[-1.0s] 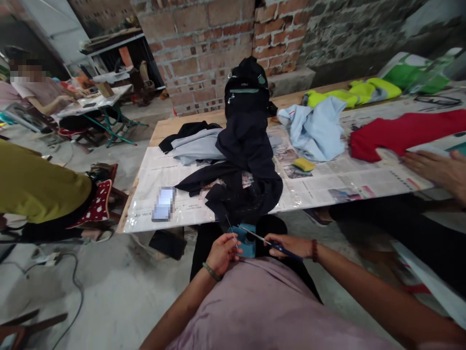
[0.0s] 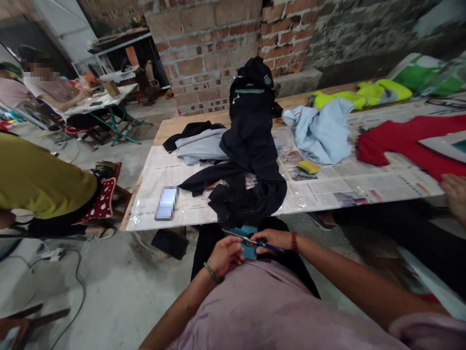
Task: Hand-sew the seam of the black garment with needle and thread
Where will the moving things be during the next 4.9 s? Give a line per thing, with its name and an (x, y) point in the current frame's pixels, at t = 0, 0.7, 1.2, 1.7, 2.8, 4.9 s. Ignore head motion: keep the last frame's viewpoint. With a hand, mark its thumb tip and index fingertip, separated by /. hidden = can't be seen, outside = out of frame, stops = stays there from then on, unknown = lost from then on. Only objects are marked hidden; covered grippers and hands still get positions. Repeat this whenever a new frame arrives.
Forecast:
large scissors with dark blue handles: (254, 242) (320, 192) (317, 195) stops
small white needle case: hidden hidden hidden hidden (264, 214) (260, 227)
left hand: (242, 244)/(241, 241) (247, 234)/(246, 233) (247, 233)/(246, 231) (247, 231)/(246, 230) (224, 206)/(221, 206) unknown
right hand: (258, 253)/(253, 248) (321, 198)/(320, 191) (317, 173)/(316, 172) unknown

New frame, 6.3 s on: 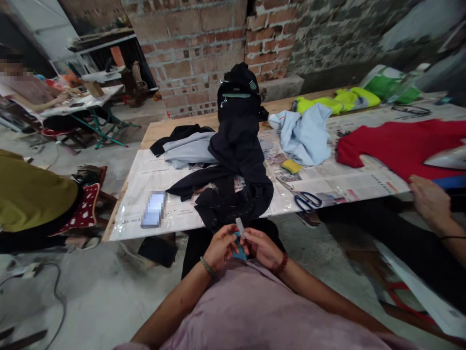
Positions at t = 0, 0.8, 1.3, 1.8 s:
small white needle case: (240, 227) (243, 229) (253, 233) (255, 240)
right hand: (244, 233)/(243, 237) (245, 232)/(240, 228) (253, 224)/(249, 224) (249, 231)/(247, 231)

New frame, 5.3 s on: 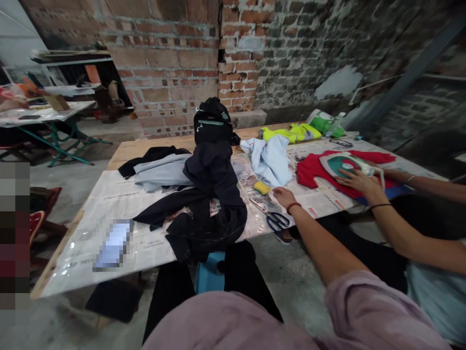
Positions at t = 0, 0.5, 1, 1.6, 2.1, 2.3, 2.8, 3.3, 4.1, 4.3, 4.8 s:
small white needle case: (273, 195) (268, 206) stops
black sewing thread: hidden hidden hidden (219, 280) (218, 278) (217, 273) (216, 268) (216, 270) (216, 272) (223, 274) (220, 279)
right hand: (273, 195)/(271, 192) (235, 315)/(215, 282) (219, 309)/(215, 288) (221, 280)/(221, 282) (223, 277)/(225, 282) (230, 274)/(232, 279) (237, 270)/(238, 277) (212, 282)/(208, 267) (229, 272)/(231, 274) (226, 272)/(226, 276) (222, 282)/(221, 285)

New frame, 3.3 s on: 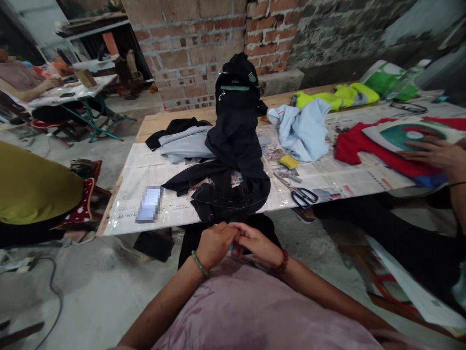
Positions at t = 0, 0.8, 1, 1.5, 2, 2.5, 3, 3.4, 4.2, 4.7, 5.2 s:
large scissors with dark blue handles: (299, 195) (299, 195) (299, 195) (299, 195) (299, 195) (296, 190) (303, 198) (321, 248) (279, 255) (280, 256) (285, 254)
left hand: (233, 233)/(234, 236) (228, 230)/(229, 234) (240, 233)/(242, 236) (240, 230)/(239, 233) (241, 231)/(240, 237) (242, 235)/(241, 241) (243, 235)/(241, 241) (245, 234)/(244, 241) (250, 238)/(248, 244) stops
right hand: (234, 238)/(230, 227) (250, 232)/(251, 234) (247, 232)/(246, 236) (243, 240)/(241, 242) (307, 201)/(304, 197) (303, 196)/(300, 190) (309, 210)/(303, 197) (311, 250)/(309, 248) (277, 269)/(268, 258) (274, 265)/(270, 262) (278, 262)/(275, 257)

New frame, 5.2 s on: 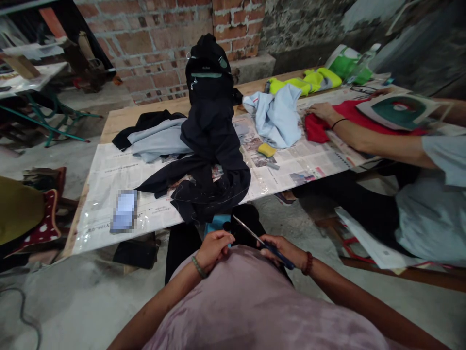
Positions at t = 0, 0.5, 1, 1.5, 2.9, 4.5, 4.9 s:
large scissors with dark blue handles: (266, 245) (291, 203) (301, 171) (284, 162) (277, 171) stops
left hand: (234, 237)/(233, 242) (233, 234)/(232, 240) (233, 230)/(231, 238) (231, 228)/(228, 236) (218, 231)/(219, 233) (201, 214)/(203, 213) (213, 198)/(214, 199)
right hand: (261, 253)/(259, 248) (284, 208)/(286, 200) (301, 178)/(310, 174) (284, 168)/(290, 165) (219, 236)/(217, 230) unknown

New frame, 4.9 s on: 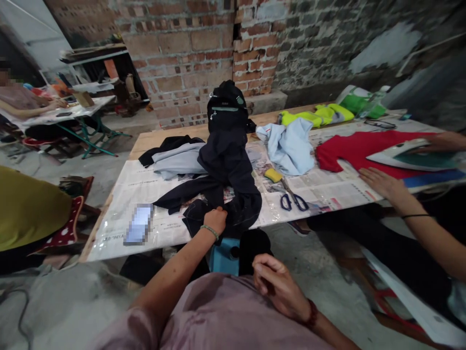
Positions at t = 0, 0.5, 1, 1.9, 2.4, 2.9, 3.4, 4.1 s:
left hand: (225, 218)/(226, 220) (223, 219)/(225, 220) (229, 259)/(228, 260) (236, 264)/(235, 267) stops
right hand: (257, 263)/(255, 267) (250, 249)/(249, 253) (240, 254)/(239, 258) (237, 260)/(236, 262) stops

